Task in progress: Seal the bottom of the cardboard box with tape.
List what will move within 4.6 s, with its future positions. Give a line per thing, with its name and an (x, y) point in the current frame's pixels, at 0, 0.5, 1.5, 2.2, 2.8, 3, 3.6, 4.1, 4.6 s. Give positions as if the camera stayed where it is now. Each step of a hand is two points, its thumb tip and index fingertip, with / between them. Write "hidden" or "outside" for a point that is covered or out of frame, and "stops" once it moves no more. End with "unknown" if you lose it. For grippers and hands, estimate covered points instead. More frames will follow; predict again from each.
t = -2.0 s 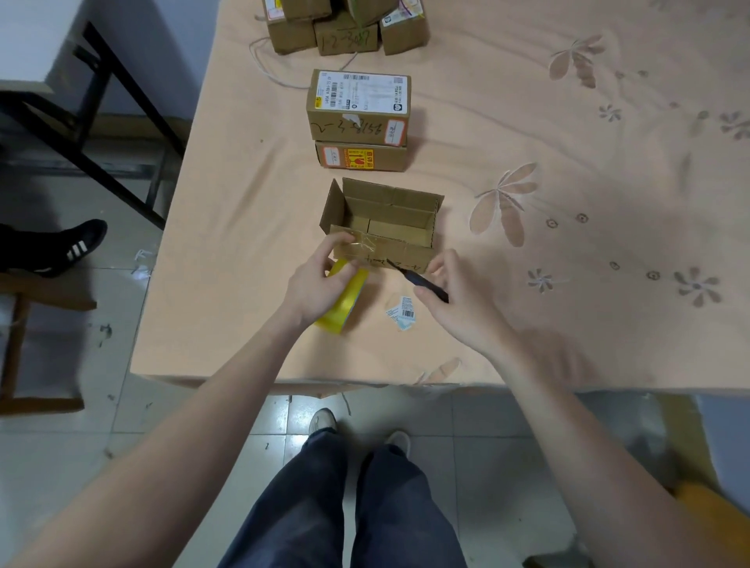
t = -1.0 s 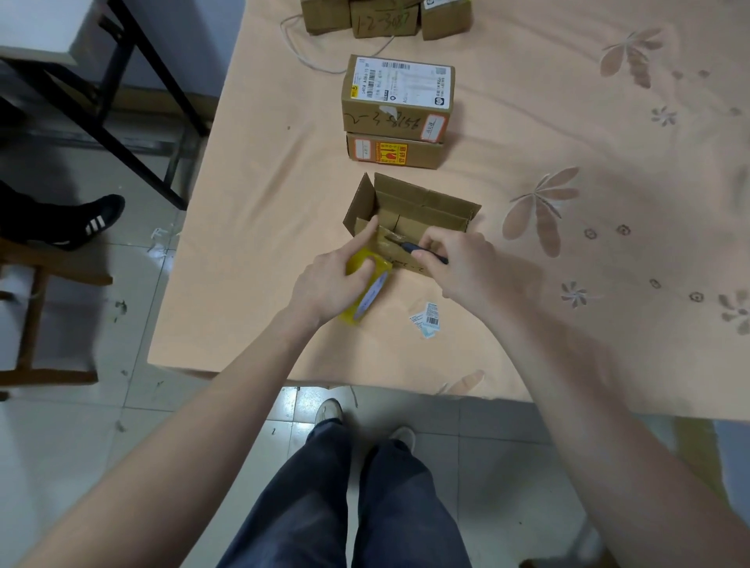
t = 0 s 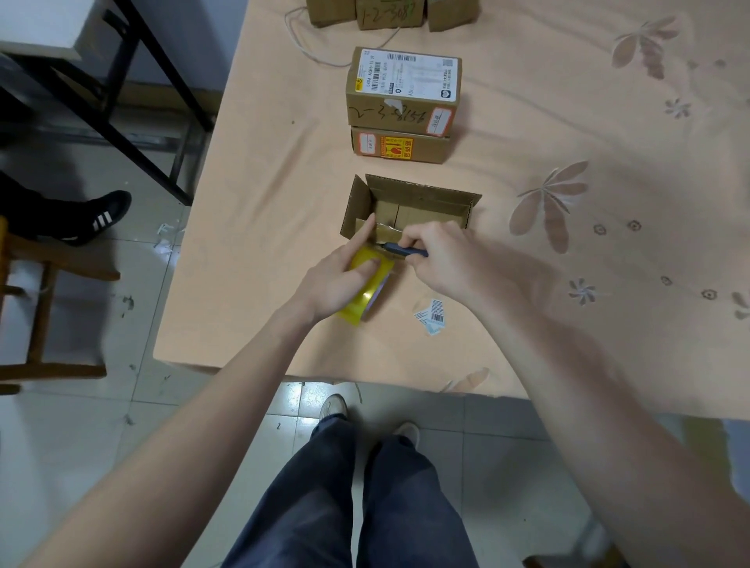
yellow packing tape roll: (364, 285) (371, 283) (346, 308) (347, 303) (351, 286) (360, 282) (526, 218) (570, 220) (505, 253)
black utility knife: (405, 251) (420, 256) (465, 266) (406, 216) (416, 178) (445, 193) (649, 200) (748, 165) (607, 208)
left hand: (374, 257)/(377, 212) (375, 251)/(383, 211) (371, 278)/(382, 210) (372, 273)/(388, 207) (361, 263)/(340, 187) (364, 258)/(330, 189) (515, 221)/(488, 93) (555, 135)/(568, 145) (471, 153)/(479, 164)
right hand: (411, 250)/(399, 245) (438, 258)/(415, 252) (478, 278)/(463, 263) (404, 235)/(411, 232) (389, 193)/(411, 172) (429, 194)/(439, 237) (524, 217)/(608, 199) (580, 192)/(690, 185) (503, 225)/(569, 248)

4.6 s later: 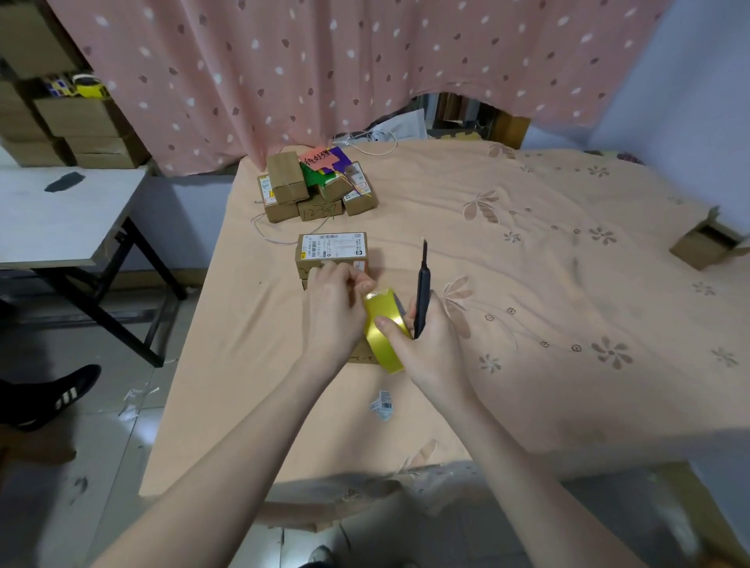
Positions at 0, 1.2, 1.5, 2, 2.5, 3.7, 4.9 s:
small brown cardboard box: (359, 342) (359, 342) (352, 326) (351, 329) (351, 332) (352, 334) (353, 322)
yellow packing tape roll: (388, 331) (374, 402) (368, 397) (372, 398) (387, 398) (389, 402) (385, 374)
black utility knife: (422, 299) (404, 365) (402, 355) (400, 352) (413, 343) (414, 347) (413, 333)
left hand: (361, 285)/(365, 289) (347, 331)/(370, 316) (368, 345)/(374, 316) (371, 343)/(378, 317) (354, 337)/(368, 318) (382, 336)/(369, 312) (368, 339)/(379, 337)
right hand: (380, 316)/(411, 320) (370, 367)/(390, 372) (373, 362)/(389, 355) (372, 358)/(387, 352) (384, 352)/(397, 354) (384, 362)/(391, 356) (384, 336)/(398, 343)

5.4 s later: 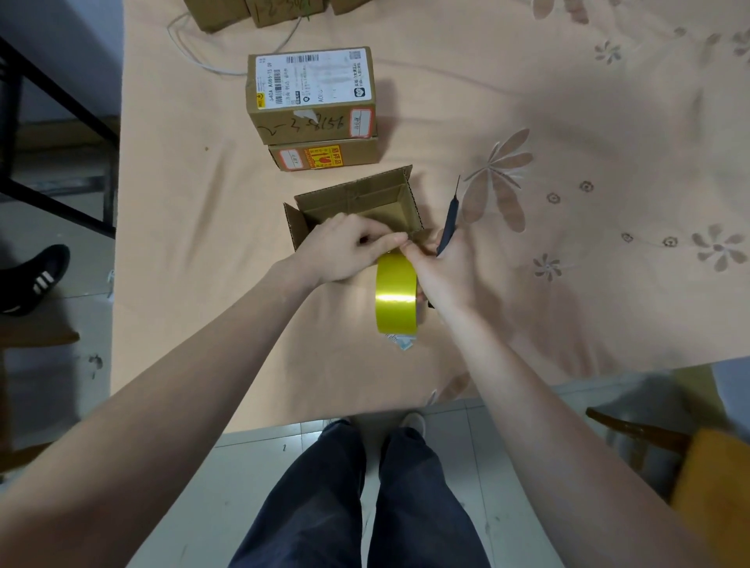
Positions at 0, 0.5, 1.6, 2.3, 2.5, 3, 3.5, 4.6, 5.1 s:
small brown cardboard box: (354, 213) (356, 208) (361, 230) (365, 225) (366, 226) (371, 232) (374, 231) (331, 208) (344, 236)
yellow packing tape roll: (397, 294) (399, 287) (414, 311) (416, 309) (416, 314) (416, 314) (416, 314) (416, 314) (440, 347)
black utility knife: (446, 231) (460, 259) (459, 264) (456, 264) (475, 279) (458, 285) (439, 269) (520, 257) (477, 313)
left hand: (403, 232)/(398, 253) (400, 228)/(392, 229) (407, 219)/(390, 232) (408, 230)/(398, 229) (409, 230)/(399, 236) (416, 231)/(402, 242) (418, 227)/(407, 235) (374, 212)/(359, 217) (390, 255)/(372, 255)
right hand: (398, 236)/(423, 246) (413, 253)/(423, 271) (410, 260)/(439, 275) (408, 261)/(435, 275) (450, 249)/(446, 275) (446, 277)/(476, 285) (425, 265)/(452, 265) (482, 276)/(500, 253) (419, 330)/(435, 312)

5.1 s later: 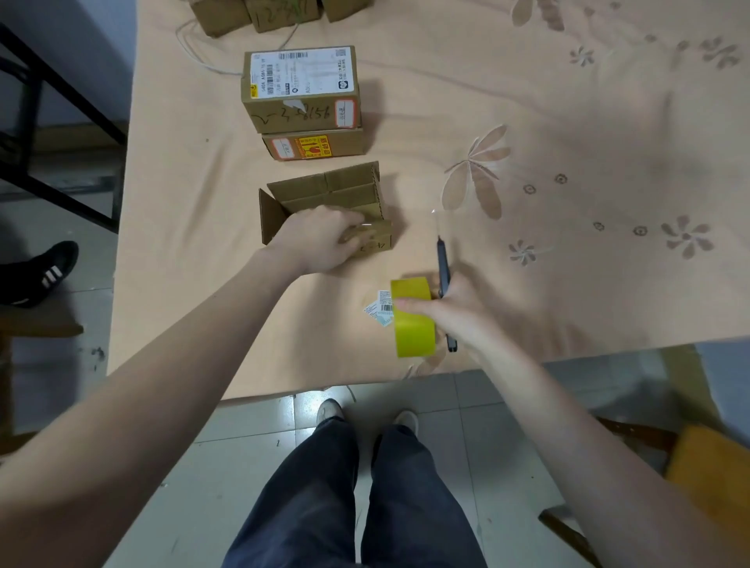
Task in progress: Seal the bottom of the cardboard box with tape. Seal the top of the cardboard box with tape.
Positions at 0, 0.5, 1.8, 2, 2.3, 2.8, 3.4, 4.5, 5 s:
yellow packing tape roll: (414, 317) (466, 217) (463, 232) stops
black utility knife: (445, 282) (449, 204) (382, 191) (363, 200) (420, 199) (390, 262) stops
left hand: (369, 232)/(354, 234) (365, 238)/(368, 232) (346, 225)/(337, 224) (324, 232)/(319, 200) (340, 248)/(347, 221) (322, 237)/(286, 178) (314, 257)/(282, 208) (316, 243)/(295, 200) (328, 229)/(302, 197)
right hand: (394, 299)/(411, 287) (462, 235)/(470, 214) (368, 211)/(377, 208) (360, 219)/(370, 215) (411, 222)/(416, 212) (372, 240)/(370, 203) (328, 253)/(350, 250) (366, 236)/(357, 193) (406, 246)/(386, 193)

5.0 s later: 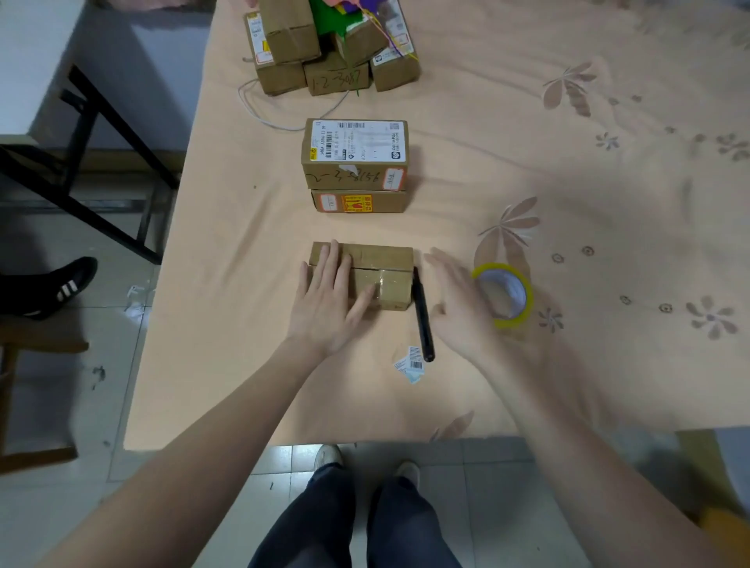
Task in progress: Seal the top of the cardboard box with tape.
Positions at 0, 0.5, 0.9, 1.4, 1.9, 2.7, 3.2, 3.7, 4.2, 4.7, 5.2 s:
yellow packing tape roll: (499, 295) (492, 305) (494, 267) (533, 271) (613, 252) (510, 306) (442, 275) (416, 272) (407, 261) (394, 261) (393, 259)
left hand: (368, 285)/(344, 251) (413, 312)/(411, 268) (489, 279)/(473, 236) (564, 129)/(555, 161) (558, 89)/(553, 125) (324, 142)/(328, 184) (304, 269)/(302, 215) (325, 273)/(317, 241) (304, 259)/(304, 237) (284, 255)/(288, 271) (295, 264)/(296, 276)
right hand: (442, 307)/(426, 255) (498, 318)/(500, 308) (502, 265)/(505, 267) (568, 260)/(541, 236) (635, 181)/(639, 274) (461, 269)/(528, 290) (408, 244)/(443, 260) (385, 254)/(417, 265) (371, 245)/(400, 249) (364, 249)/(387, 253) (366, 249)/(388, 253)

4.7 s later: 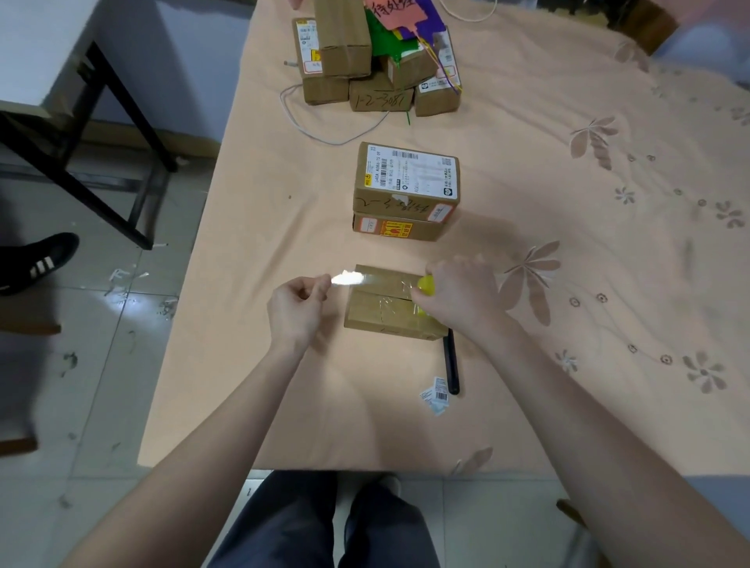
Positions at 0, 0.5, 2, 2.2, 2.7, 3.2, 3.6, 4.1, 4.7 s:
small brown cardboard box: (395, 302) (395, 302) (409, 305) stops
yellow packing tape roll: (438, 296) (438, 294) (439, 293) (436, 293) (447, 290) (508, 307) (496, 309) (477, 309) (483, 309)
left hand: (325, 276)/(327, 292) (331, 284)/(331, 296) (408, 332)/(377, 274) (414, 342)/(390, 278) (415, 349)/(394, 280) (412, 348)/(395, 279) (415, 348)/(407, 287) (450, 355)/(437, 291) (458, 356)/(446, 298)
right hand: (411, 281)/(433, 287) (411, 281)/(435, 289) (462, 252)/(461, 271) (454, 282)/(449, 290) (455, 272)/(472, 291) (492, 297)/(518, 288) (481, 298)/(509, 287) (460, 298)/(487, 289) (467, 299)/(501, 287)

